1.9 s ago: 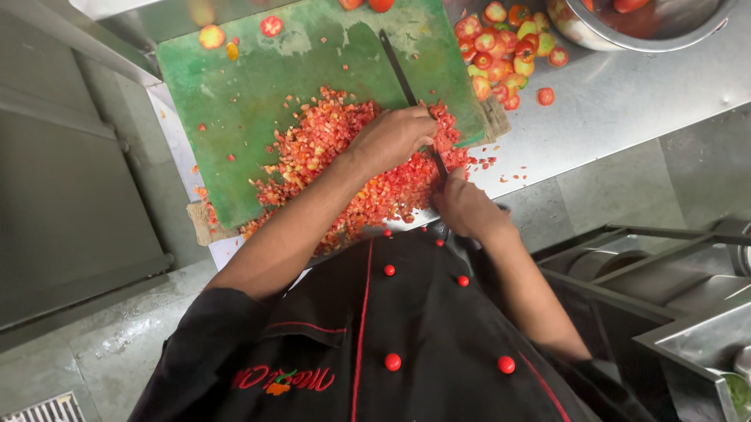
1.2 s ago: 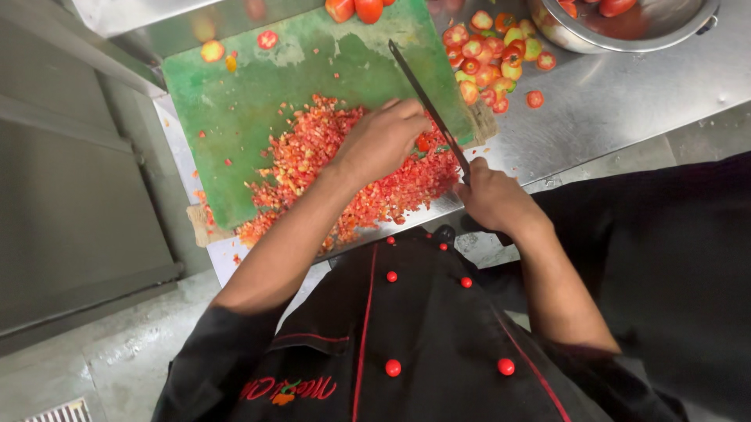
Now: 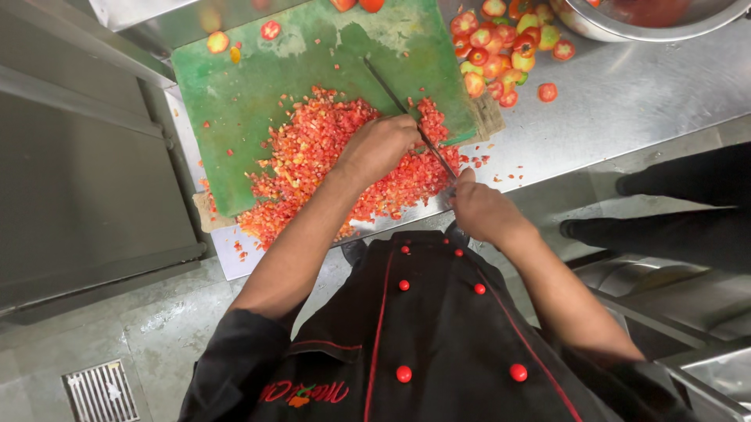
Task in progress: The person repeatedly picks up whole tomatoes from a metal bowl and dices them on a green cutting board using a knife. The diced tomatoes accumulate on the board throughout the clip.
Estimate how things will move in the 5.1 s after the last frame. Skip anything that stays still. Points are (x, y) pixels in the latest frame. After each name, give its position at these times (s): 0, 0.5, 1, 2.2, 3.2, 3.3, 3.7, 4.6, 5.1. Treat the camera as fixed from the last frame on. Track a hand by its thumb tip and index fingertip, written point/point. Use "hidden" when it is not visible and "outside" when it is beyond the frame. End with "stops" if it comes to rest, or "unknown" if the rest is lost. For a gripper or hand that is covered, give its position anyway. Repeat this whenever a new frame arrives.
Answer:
long black-handled knife: (429, 143) (431, 147) (454, 157) (451, 168) (451, 159) (456, 168) (453, 172) (450, 144) (507, 122)
left hand: (409, 146)/(417, 144) (410, 143)/(420, 139) (417, 126)/(430, 113) (423, 142)/(413, 130) (418, 141)/(415, 133) (418, 141)/(414, 136) (419, 143)/(414, 137) (397, 126)/(397, 116) (363, 256)/(361, 242)
right hand: (455, 198)/(472, 190) (450, 198)/(468, 189) (467, 194)/(486, 184) (475, 229)/(488, 209) (466, 211)/(486, 199) (470, 221)/(491, 207) (462, 221)/(481, 203) (466, 208)/(480, 181) (509, 186)/(522, 159)

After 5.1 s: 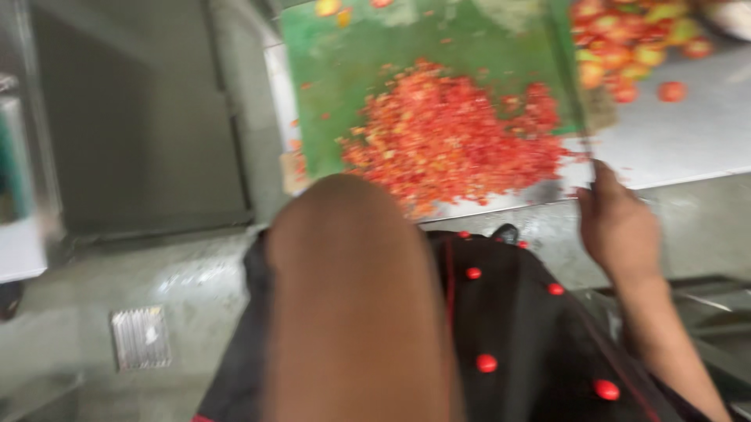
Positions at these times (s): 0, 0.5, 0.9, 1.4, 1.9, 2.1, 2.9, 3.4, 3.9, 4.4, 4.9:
long black-handled knife: (583, 123) (559, 161) (521, 134) (492, 103) (646, 185) (664, 195) (560, 148) (560, 174) (551, 163) (535, 149) (553, 154)
red plum tomato: outside outside outside outside outside outside (513, 106) (508, 106) (508, 109) (511, 108) (505, 110)
pile of diced tomato: (446, 143) (471, 144) (479, 147) (443, 161) (391, 153) stops
left hand: (425, 234)/(427, 219) (459, 226)/(475, 211) (475, 276)/(485, 261) (412, 306)/(416, 273) (466, 7)/outside (461, 13)/outside (508, 125)/(503, 92) (502, 118)/(510, 97) (506, 121)/(509, 100) stops
right hand: (574, 192)/(592, 164) (553, 214)/(567, 188) (540, 211)/(557, 173) (517, 139)/(518, 109) (659, 260)/(660, 235) (682, 275)/(687, 247) (563, 213)/(585, 204) (566, 236)/(590, 238) (555, 221)/(577, 223) (546, 209)/(569, 210) (563, 220)/(587, 220)

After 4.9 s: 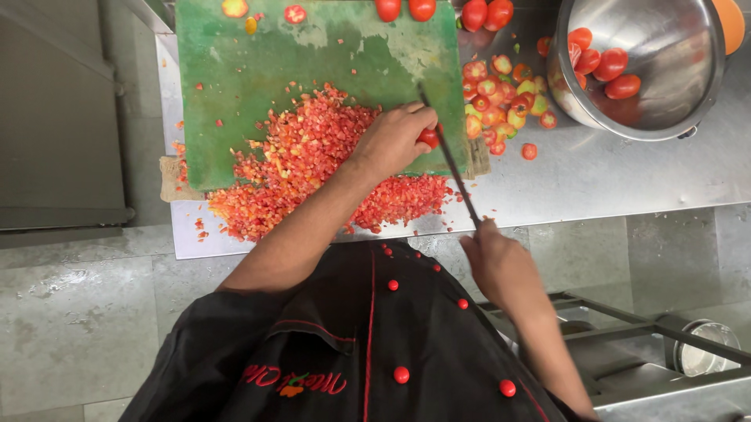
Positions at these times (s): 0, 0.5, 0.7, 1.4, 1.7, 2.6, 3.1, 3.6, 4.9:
long black-handled knife: (460, 183) (499, 189) (473, 197) (467, 202) (449, 184) (467, 199) (470, 205) (452, 189) (446, 176)
red plum tomato: (427, 137) (429, 132) (434, 136) (437, 140) (438, 142) (438, 142) (438, 145) (443, 144) (435, 146)
left hand: (427, 149)/(426, 128) (435, 139)/(447, 116) (437, 144)/(446, 125) (430, 148)/(434, 136) (432, 155)/(435, 135) (437, 159)/(434, 134) (440, 161)/(435, 136) (441, 163)/(437, 138) (430, 160)/(432, 135)
right hand: (465, 242)/(483, 243) (480, 243)/(495, 251) (467, 246)/(483, 252) (468, 265)/(485, 268) (449, 237)/(466, 239) (467, 258)/(484, 260) (470, 260)/(487, 261) (453, 241)/(471, 244) (452, 235)/(470, 236)

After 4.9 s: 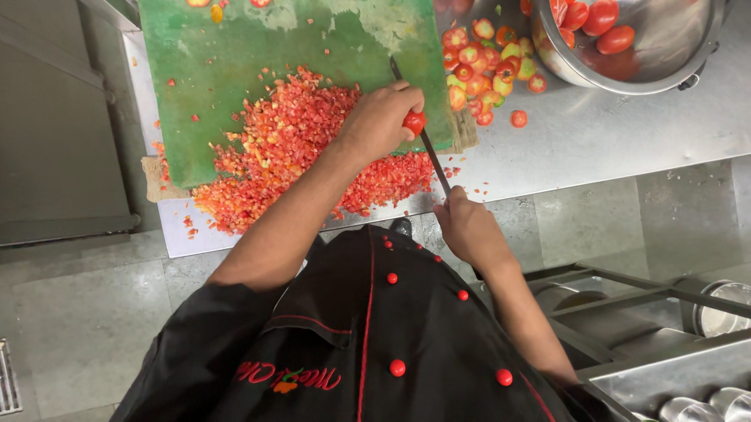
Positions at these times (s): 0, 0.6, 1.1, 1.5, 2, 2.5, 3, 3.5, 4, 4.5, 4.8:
long black-handled knife: (431, 152) (451, 167) (458, 171) (457, 162) (443, 158) (458, 177) (444, 163) (438, 155) (433, 143) (446, 167) (446, 160)
left hand: (411, 138)/(411, 111) (413, 135)/(407, 108) (415, 134)/(407, 106) (413, 132)/(413, 88) (416, 139)/(418, 96) (421, 134)/(423, 112) (426, 136)/(424, 111) (427, 138)/(423, 112) (427, 133)/(423, 112) (403, 135)/(416, 96) (412, 153)/(408, 124)
right hand: (441, 212)/(460, 212) (457, 223)/(476, 224) (465, 232)/(485, 231) (457, 220)/(475, 218) (448, 217)/(468, 211) (461, 239)/(481, 241) (447, 216)/(463, 213) (440, 210)/(457, 211) (431, 198)/(449, 200) (444, 219)/(456, 214) (455, 218)/(472, 208)

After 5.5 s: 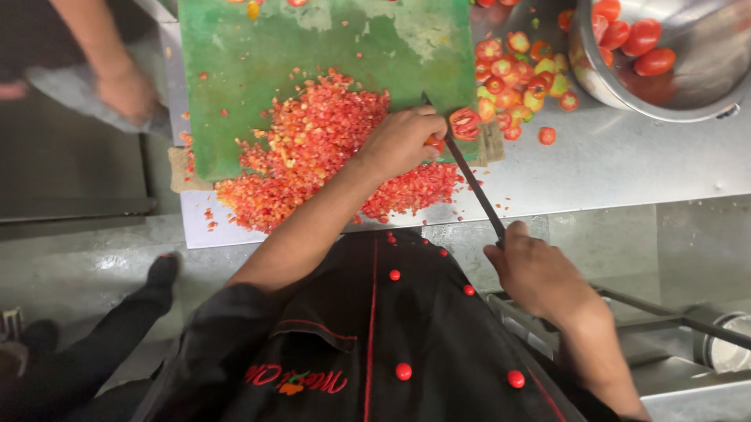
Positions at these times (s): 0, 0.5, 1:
long black-handled knife: (482, 198) (460, 170) (453, 157)
right hand: (482, 242)/(505, 228) (463, 223)/(484, 217) (460, 213)/(481, 209)

